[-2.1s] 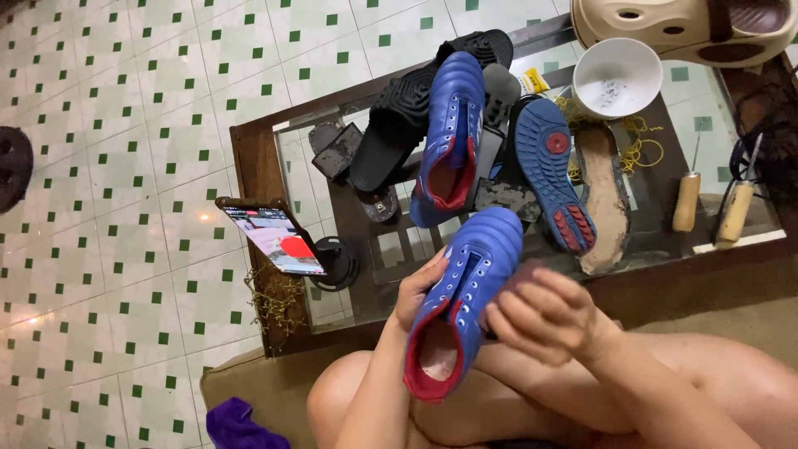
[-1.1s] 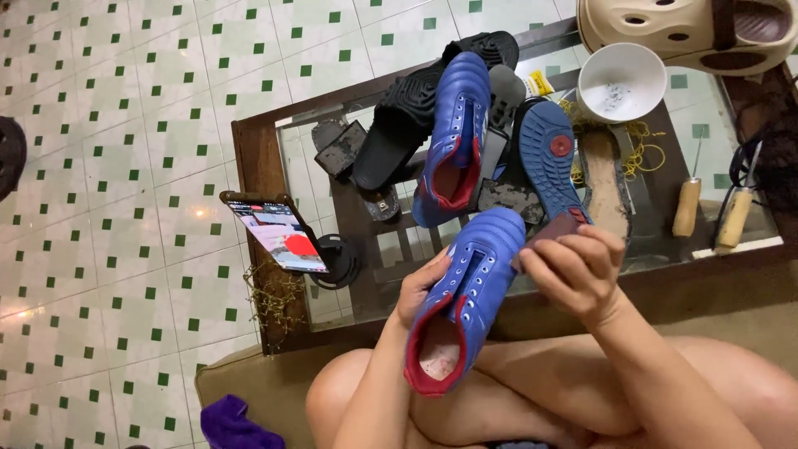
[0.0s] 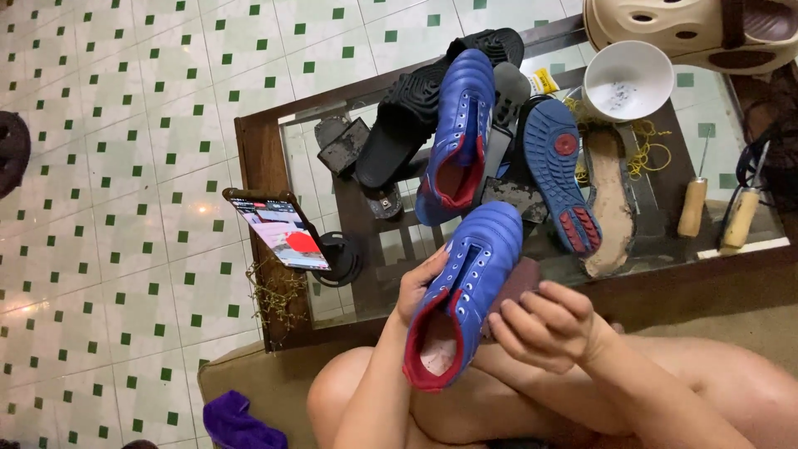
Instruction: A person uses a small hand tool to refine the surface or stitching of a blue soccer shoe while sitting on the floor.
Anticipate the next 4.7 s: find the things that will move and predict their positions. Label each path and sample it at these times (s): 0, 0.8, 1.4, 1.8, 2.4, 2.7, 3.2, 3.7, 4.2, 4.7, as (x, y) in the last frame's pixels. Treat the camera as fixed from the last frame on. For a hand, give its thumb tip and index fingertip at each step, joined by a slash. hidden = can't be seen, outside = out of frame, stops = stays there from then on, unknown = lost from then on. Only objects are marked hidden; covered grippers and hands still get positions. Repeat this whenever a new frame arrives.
blue soccer shoe with red lining: (464, 293) (469, 292) (463, 290) (464, 290) (471, 295) (472, 301) (470, 289) (474, 299) (487, 315) (475, 290)
small piece of brown sandpaper: (516, 287) (534, 270) (534, 257) (539, 266) (533, 258) (545, 226) (526, 246) (501, 254) (512, 259) (524, 266)
left hand: (450, 254)/(460, 234) (448, 250)/(462, 233) (445, 255)/(456, 238) (445, 250)/(460, 231) (455, 255)/(468, 233) (458, 256)/(474, 234) (446, 246)/(470, 245) (455, 263)/(481, 264) (463, 275)/(485, 285) (429, 244)/(480, 256)
right hand: (502, 312)/(497, 311) (516, 300)/(509, 302) (512, 279)/(508, 284) (513, 290)/(512, 296) (512, 278)/(507, 287) (549, 221)/(542, 221) (535, 244)/(528, 236) (496, 272)/(497, 253) (525, 261)/(515, 259) (546, 285)/(529, 269)

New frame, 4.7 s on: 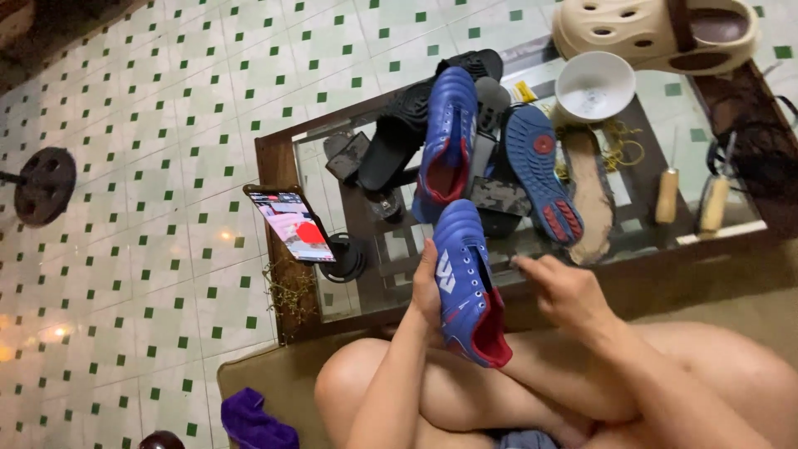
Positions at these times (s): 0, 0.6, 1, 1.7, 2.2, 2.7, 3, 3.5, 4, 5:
blue soccer shoe with red lining: (466, 282) (463, 269) (464, 275) (465, 276) (468, 276) (471, 292) (470, 298) (468, 299) (468, 303) (462, 300)
small piece of brown sandpaper: (512, 262) hidden hidden hidden (505, 234) hidden hidden hidden hidden hidden
left hand: (425, 240)/(471, 251) (420, 225)/(466, 234) (423, 233)/(461, 239) (426, 235)/(463, 245) (439, 221)/(467, 245) (459, 240)/(478, 240) (473, 245)/(494, 246) (474, 244)/(490, 249) stops
right hand: (534, 280)/(517, 264) (501, 289)/(487, 259) (505, 293)/(488, 264) (507, 296)/(488, 266) (518, 240)/(512, 233) (489, 284)/(482, 278) (494, 252)/(494, 255) (501, 249)/(498, 256) (492, 274)/(486, 277) (474, 274)/(471, 277)

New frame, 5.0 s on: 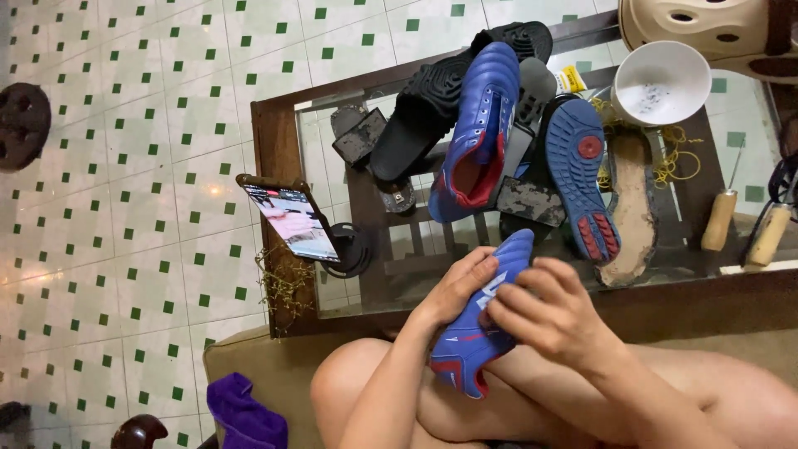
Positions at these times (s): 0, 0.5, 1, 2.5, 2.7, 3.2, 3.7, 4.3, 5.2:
blue soccer shoe with red lining: (479, 316) (495, 308) (500, 292) (509, 292) (507, 294) (456, 267) (428, 266) (430, 259) (430, 259)
small piece of brown sandpaper: hidden (535, 248) (526, 258) (541, 250) (572, 220) (559, 233) (501, 272) (502, 267) (504, 261)
left hand: (496, 259)/(510, 257) (503, 282)/(506, 250) (510, 315)/(507, 249) (517, 320)/(513, 243) (510, 323)/(507, 240) (441, 273)/(446, 249) (412, 263)/(395, 236) (334, 267)/(282, 266) (341, 228)/(255, 197)
right hand: (500, 300)/(494, 299) (572, 236)/(543, 241) (555, 243)/(538, 247) (571, 234)/(549, 239) (593, 221)/(573, 215) (573, 227)/(557, 226) (510, 280)/(496, 268) (512, 269)/(496, 261) (513, 258)/(503, 256)

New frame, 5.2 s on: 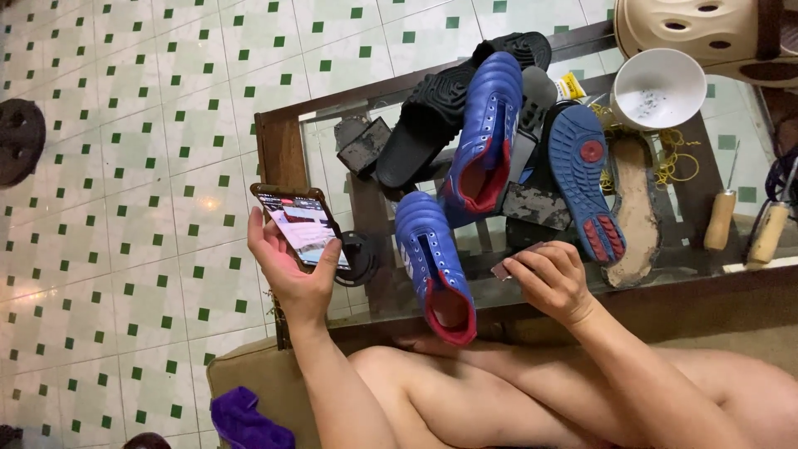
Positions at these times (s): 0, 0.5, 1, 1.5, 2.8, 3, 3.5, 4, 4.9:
blue soccer shoe with red lining: (434, 266) (434, 266) (434, 266) (434, 266) (440, 260) (438, 263) (453, 274) (485, 311) (477, 310)
small piece of brown sandpaper: (506, 266) (507, 263) (506, 264) (503, 263) (505, 265) (504, 266) (512, 260) (506, 324) (499, 334)
left hand: (344, 239)/(256, 210) (294, 244)/(232, 224) (277, 250)/(237, 227) (304, 242)/(262, 219) (439, 277)/(435, 231) (439, 280)/(411, 232) (460, 267)/(414, 233) (488, 285)/(500, 254) (477, 278)/(488, 247)
right hand: (515, 263)/(506, 261) (515, 263)/(503, 260) (513, 262)/(504, 260) (514, 263)/(504, 261) (511, 268)/(503, 260) (512, 269)/(504, 261) (527, 258)/(515, 251) (518, 312)/(513, 304) (511, 317)/(508, 315)

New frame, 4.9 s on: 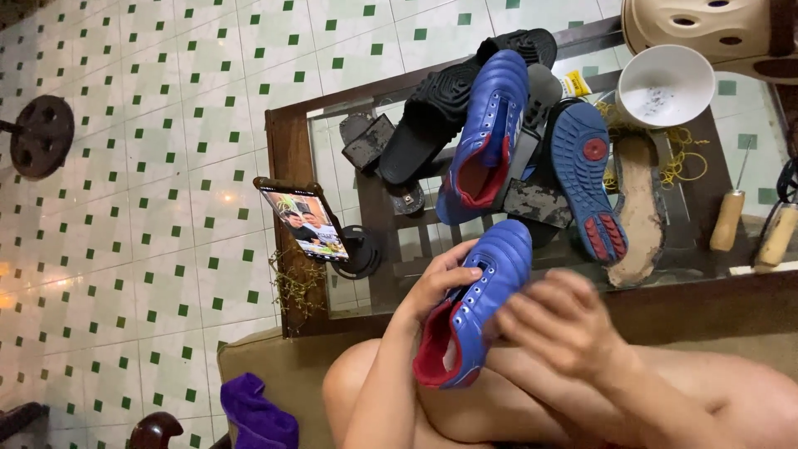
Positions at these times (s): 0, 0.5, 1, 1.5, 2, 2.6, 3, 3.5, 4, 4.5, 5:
small piece of brown sandpaper: (494, 327) (497, 306) (519, 273) (525, 271) (545, 274) (522, 295) (526, 296) (532, 277) (541, 262) (556, 247) (547, 246)
right hand: (506, 311)/(503, 308) (510, 303)/(504, 293) (529, 267)/(525, 264) (524, 269)/(528, 269) (532, 285)/(527, 286) (514, 329)/(505, 319) (516, 315)/(507, 311) (519, 296)/(516, 292) (531, 283)/(524, 274) (552, 259)/(540, 255) (559, 239)/(552, 239)

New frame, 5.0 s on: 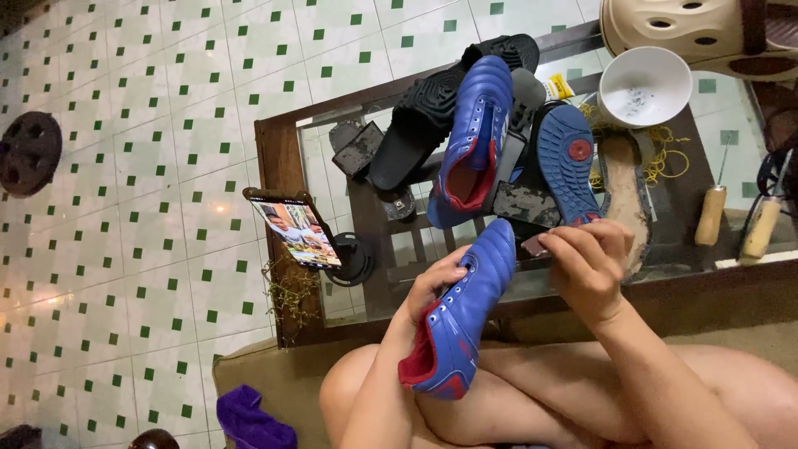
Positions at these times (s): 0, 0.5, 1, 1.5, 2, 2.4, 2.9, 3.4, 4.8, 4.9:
small piece of brown sandpaper: (535, 244) (529, 246) (521, 250) (520, 247) (524, 245) (525, 242) (527, 240) (527, 240) (525, 248) (519, 270)
left hand: (461, 274)/(488, 246) (458, 261)/(471, 247) (453, 258)/(467, 248) (453, 259)/(464, 247) (456, 258)/(464, 245) (459, 259)/(465, 245) (460, 259)/(466, 244) stops
right hand: (546, 236)/(539, 237) (527, 251)/(516, 250) (519, 259)/(507, 254) (513, 259)/(501, 256) (515, 256)/(502, 255) (515, 254)/(505, 255) (513, 253)/(505, 255) (513, 254)/(504, 255) (527, 256)/(512, 251) (525, 281)/(509, 276)

